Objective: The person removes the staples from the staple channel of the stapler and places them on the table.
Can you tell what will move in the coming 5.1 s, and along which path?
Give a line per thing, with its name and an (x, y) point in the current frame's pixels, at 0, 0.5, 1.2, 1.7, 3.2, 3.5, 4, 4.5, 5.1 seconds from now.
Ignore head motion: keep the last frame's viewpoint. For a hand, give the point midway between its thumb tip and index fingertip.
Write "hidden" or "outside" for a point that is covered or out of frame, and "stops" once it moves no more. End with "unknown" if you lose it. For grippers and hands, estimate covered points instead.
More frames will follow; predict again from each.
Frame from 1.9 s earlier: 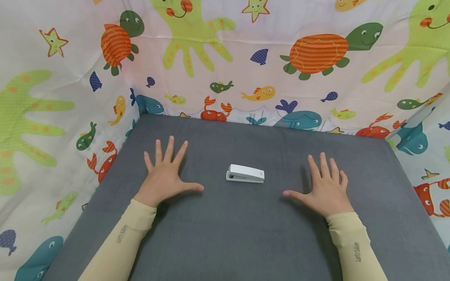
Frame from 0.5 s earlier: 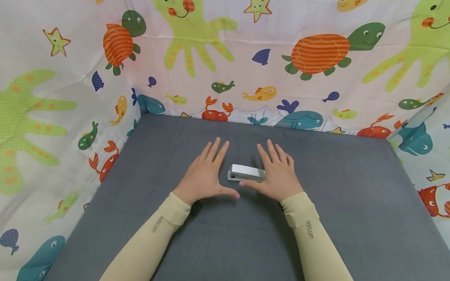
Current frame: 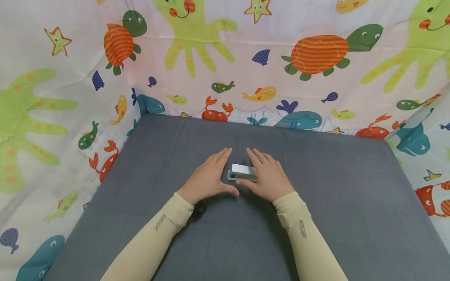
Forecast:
white stapler: (245, 173) (241, 172) (238, 172) (238, 173) (247, 173) (250, 173) (254, 174) (258, 173) (261, 174)
right hand: (244, 165) (239, 168) (241, 170) (242, 171) (253, 165) (256, 164) (261, 165) (269, 165) (280, 165)

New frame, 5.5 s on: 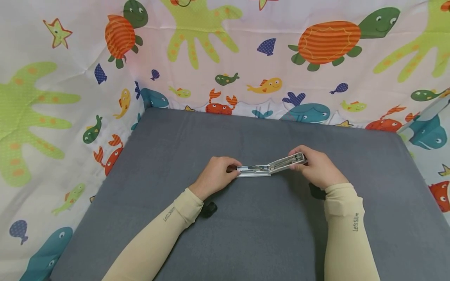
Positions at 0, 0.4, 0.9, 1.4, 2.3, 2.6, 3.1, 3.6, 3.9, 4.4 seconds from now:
white stapler: (268, 169) (268, 169) (268, 168) (260, 170) (283, 165) stops
right hand: (290, 161) (292, 164) (291, 164) (262, 158) (249, 169) stops

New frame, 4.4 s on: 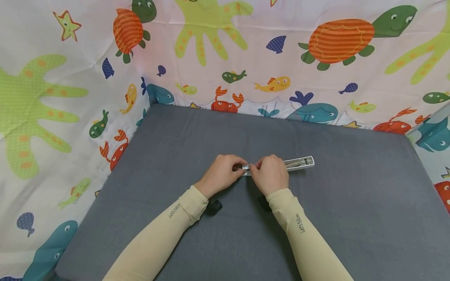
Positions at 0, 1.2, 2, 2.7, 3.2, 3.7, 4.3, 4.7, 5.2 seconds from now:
white stapler: (288, 165) (288, 166) (287, 166) (259, 170) (259, 170) (259, 170) (258, 171) (257, 171) (290, 166)

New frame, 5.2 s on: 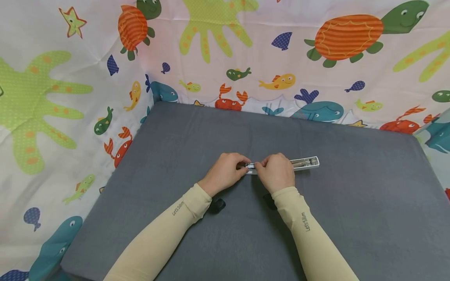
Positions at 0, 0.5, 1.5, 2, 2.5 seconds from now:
white stapler: (294, 165) (292, 165) (293, 164) (291, 165) (261, 169)

